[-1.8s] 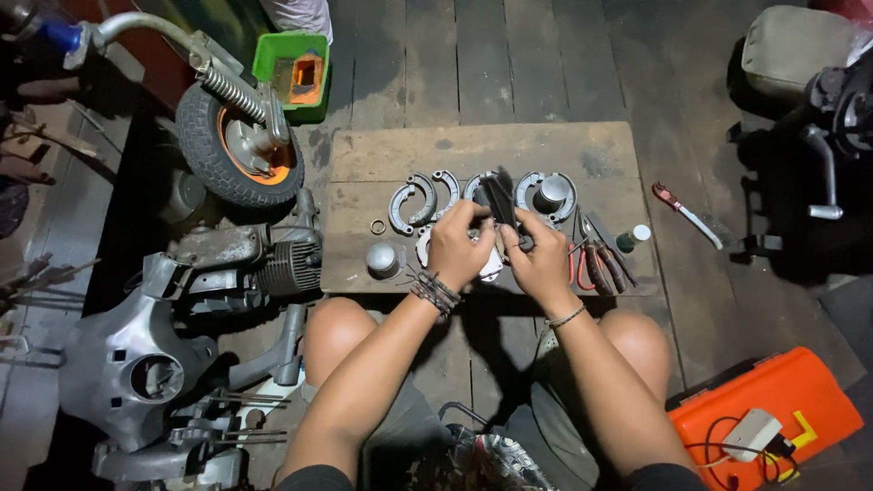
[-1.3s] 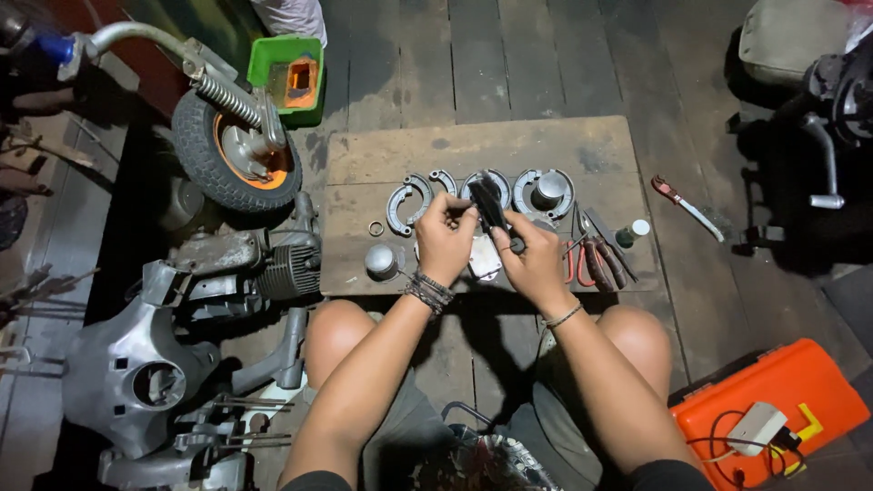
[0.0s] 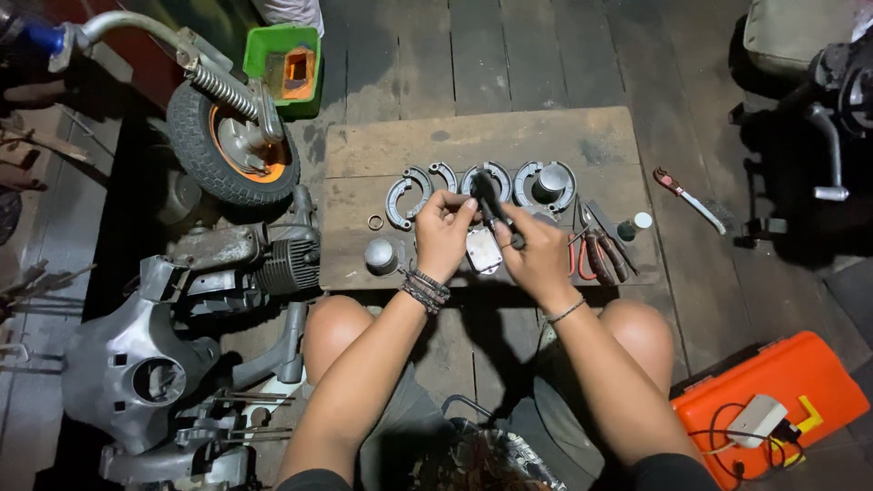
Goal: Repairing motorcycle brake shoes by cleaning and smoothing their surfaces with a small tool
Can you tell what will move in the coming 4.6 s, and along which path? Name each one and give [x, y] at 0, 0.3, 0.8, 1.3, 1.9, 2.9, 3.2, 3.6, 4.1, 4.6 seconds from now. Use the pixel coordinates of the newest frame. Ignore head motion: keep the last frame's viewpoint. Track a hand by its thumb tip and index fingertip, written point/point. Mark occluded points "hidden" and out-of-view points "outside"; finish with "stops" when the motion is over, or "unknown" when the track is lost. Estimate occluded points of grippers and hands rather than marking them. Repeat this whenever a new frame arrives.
black flat brush: [494, 206] [497, 204] [491, 216] [529, 186] [521, 191] [513, 197] [506, 206] [503, 204] [505, 205] [515, 194]
small dark metal part: [480, 209] [482, 208] [473, 204] [482, 199] [482, 198] [479, 202] [474, 200] [471, 199] [474, 195] [477, 190]
left hand: [472, 202]/[468, 200] [472, 202]/[468, 199] [471, 203]/[465, 200] [475, 202]/[472, 196] [473, 200]/[467, 182] [467, 203]/[470, 178] [470, 205]/[473, 176] [462, 203]/[464, 174] [472, 200]/[467, 177] [466, 200]/[473, 179]
right hand: [497, 225]/[496, 207] [505, 223]/[501, 205] [493, 231]/[489, 212] [530, 204]/[528, 188] [525, 206]/[519, 192] [517, 226]/[521, 180] [512, 228]/[511, 188] [509, 226]/[508, 184] [513, 226]/[513, 185] [524, 220]/[523, 182]

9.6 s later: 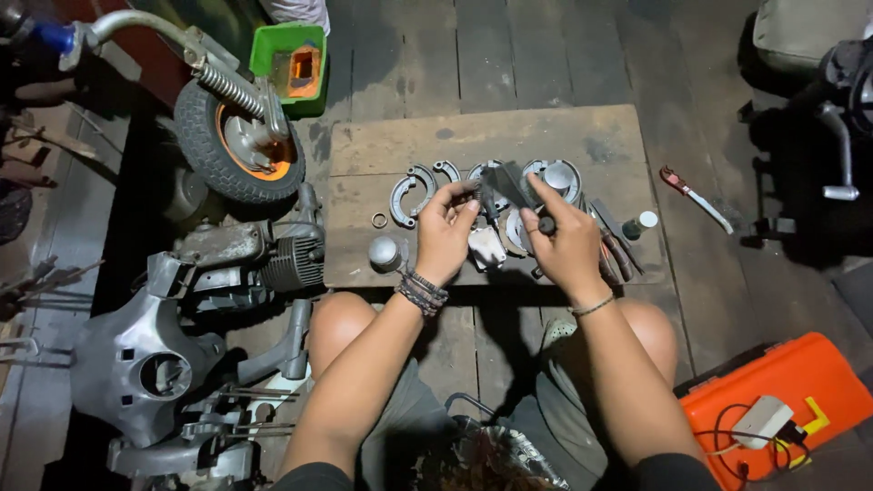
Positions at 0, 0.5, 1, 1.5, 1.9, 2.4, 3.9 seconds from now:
black flat brush: [517, 192] [521, 192] [511, 194] [525, 190] [508, 202] [516, 191] [507, 208]
small dark metal part: [484, 198] [486, 198] [483, 199] [486, 195] [475, 197] [482, 193] [468, 189]
left hand: [477, 200]/[474, 180] [478, 201]/[475, 181] [477, 201]/[474, 181] [476, 199]/[474, 179] [472, 197]/[471, 178] [467, 196]/[465, 179] [460, 192]/[455, 175]
right hand: [526, 213]/[528, 176] [528, 212]/[531, 172] [524, 214]/[527, 180] [532, 213]/[533, 178] [518, 224]/[519, 191] [528, 213]/[530, 175] [516, 227]/[515, 193]

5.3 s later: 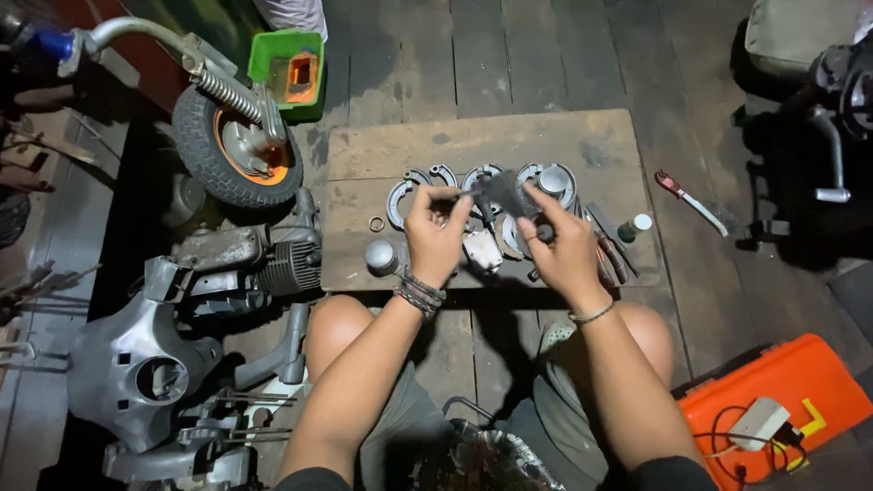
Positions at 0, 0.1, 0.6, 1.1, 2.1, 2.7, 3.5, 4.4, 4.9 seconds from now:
black flat brush: [516, 199] [526, 195] [505, 212] [511, 200] [504, 217] [503, 218] [511, 210] [512, 210] [520, 203]
left hand: [465, 197]/[453, 195] [459, 198]/[451, 198] [460, 196]/[457, 193] [462, 196]/[458, 197] [464, 198]/[459, 197] [458, 196]/[462, 182] [465, 202]/[477, 187] [480, 211]/[483, 191] [470, 205]/[477, 190]
right hand: [524, 222]/[523, 185] [532, 214]/[538, 178] [513, 230]/[514, 196] [521, 224]/[521, 189] [503, 232]/[502, 207] [508, 232]/[501, 210] [515, 228]/[513, 209] [517, 227]/[515, 212] [525, 220]/[523, 206]

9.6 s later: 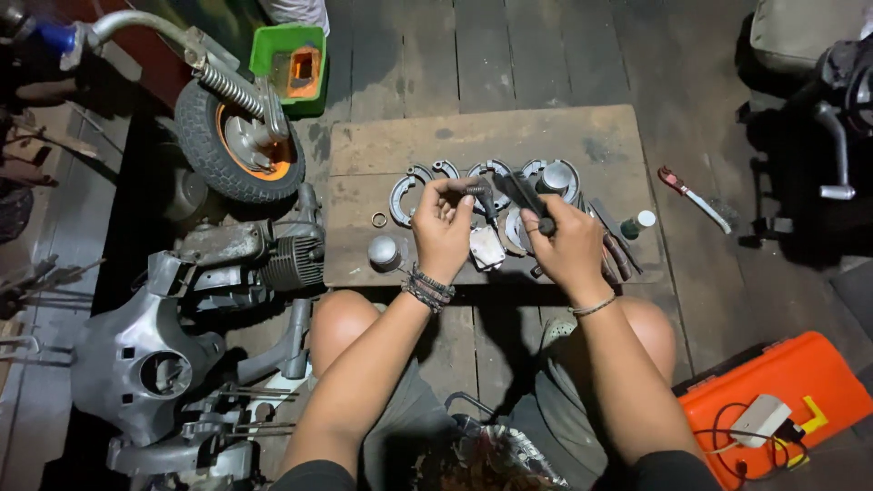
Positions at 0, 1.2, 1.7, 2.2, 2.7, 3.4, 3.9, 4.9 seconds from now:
small dark metal part: [483, 195] [485, 196] [487, 198] [486, 197] [487, 195] [486, 200] [483, 201] [489, 215]
left hand: [469, 195]/[464, 187] [470, 195]/[468, 185] [473, 193]/[470, 192] [478, 197]/[471, 197] [479, 196]/[472, 194] [479, 198]/[474, 194] [481, 201]/[476, 198] [501, 218]/[498, 208]
right hand: [526, 214]/[533, 204] [534, 215]/[539, 217] [513, 224]/[524, 228] [520, 224]/[529, 220] [525, 220]/[531, 216] [516, 224]/[523, 225] [505, 227]/[524, 228] [509, 223]/[525, 228]

